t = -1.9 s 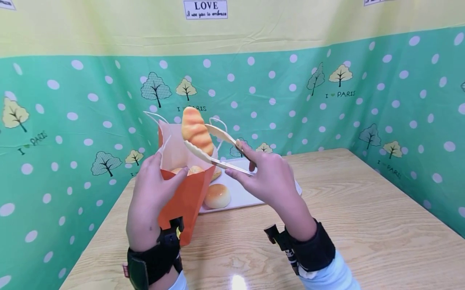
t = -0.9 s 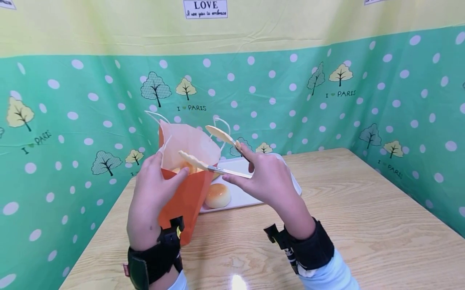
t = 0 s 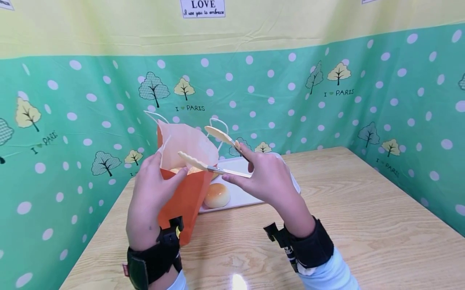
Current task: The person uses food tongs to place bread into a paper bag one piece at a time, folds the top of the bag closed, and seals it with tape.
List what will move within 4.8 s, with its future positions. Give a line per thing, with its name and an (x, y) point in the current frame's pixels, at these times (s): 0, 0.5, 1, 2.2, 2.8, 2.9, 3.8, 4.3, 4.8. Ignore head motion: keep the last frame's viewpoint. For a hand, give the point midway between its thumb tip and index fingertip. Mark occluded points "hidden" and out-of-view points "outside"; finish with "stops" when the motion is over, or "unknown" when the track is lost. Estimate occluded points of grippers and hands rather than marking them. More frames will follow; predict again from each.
food tongs: (220, 156) (224, 152) (252, 132) (238, 190) (237, 192) (237, 192) (254, 189) (254, 188) (255, 170)
round golden bun: (216, 196) (216, 196) (216, 196) (216, 196) (215, 194) (216, 193) (235, 188) (235, 188) (236, 164)
right hand: (227, 159) (231, 155) (259, 133) (243, 197) (240, 197) (242, 197) (260, 195) (258, 195) (259, 179)

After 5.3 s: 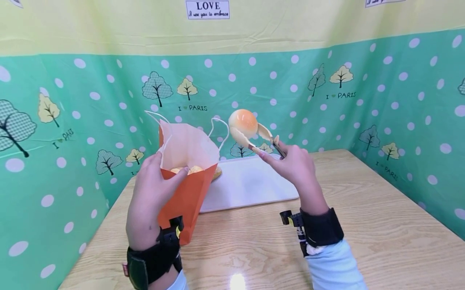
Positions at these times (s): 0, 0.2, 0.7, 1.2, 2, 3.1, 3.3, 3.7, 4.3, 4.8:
orange paper bag: (187, 182) (187, 182) (187, 182) (187, 182) (187, 182) (177, 183) stops
food tongs: (262, 144) (261, 137) (247, 137) (221, 157) (221, 157) (249, 139) (248, 149) (224, 179) (214, 188) (236, 179)
round golden bun: (243, 124) (243, 112) (222, 109) (191, 140) (178, 168) stops
oval crumb-coated bread: (217, 172) (217, 172) (217, 172) (217, 172) (217, 172) (217, 172) (217, 172) (217, 172) (207, 174) (214, 171)
right hand: (266, 145) (268, 140) (254, 140) (228, 159) (229, 159) (255, 142) (252, 152) (230, 183) (219, 194) (239, 189)

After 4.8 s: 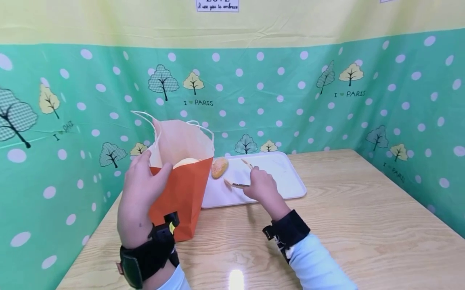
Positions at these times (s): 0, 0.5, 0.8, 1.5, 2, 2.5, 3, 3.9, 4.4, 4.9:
food tongs: (242, 176) (232, 179) (240, 176) (260, 179) (251, 177) (257, 168) (261, 142) (216, 147) (217, 147) (220, 146)
oval crumb-coated bread: (219, 168) (220, 167) (225, 167) (241, 175) (241, 175) (243, 164) (245, 128) (185, 124) (176, 164) (176, 164)
right hand: (245, 187) (237, 190) (247, 186) (268, 187) (255, 188) (262, 179) (267, 150) (224, 156) (226, 157) (230, 155)

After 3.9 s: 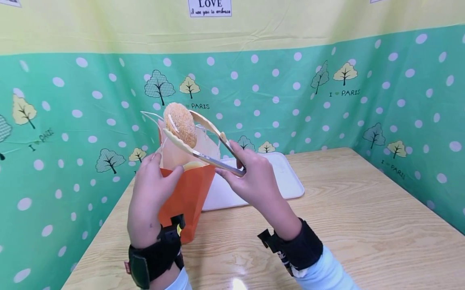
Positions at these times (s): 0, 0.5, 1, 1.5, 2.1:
orange paper bag: (186, 182) (185, 183) (183, 182) (171, 184) (163, 185)
food tongs: (211, 147) (212, 148) (214, 146) (237, 132) (312, 161)
oval crumb-coated bread: (179, 126) (171, 166) (171, 166) (171, 166) hidden
left hand: (165, 157) (163, 159) (157, 157) (137, 162) (119, 164)
right hand: (219, 157) (221, 158) (225, 155) (245, 143) (317, 168)

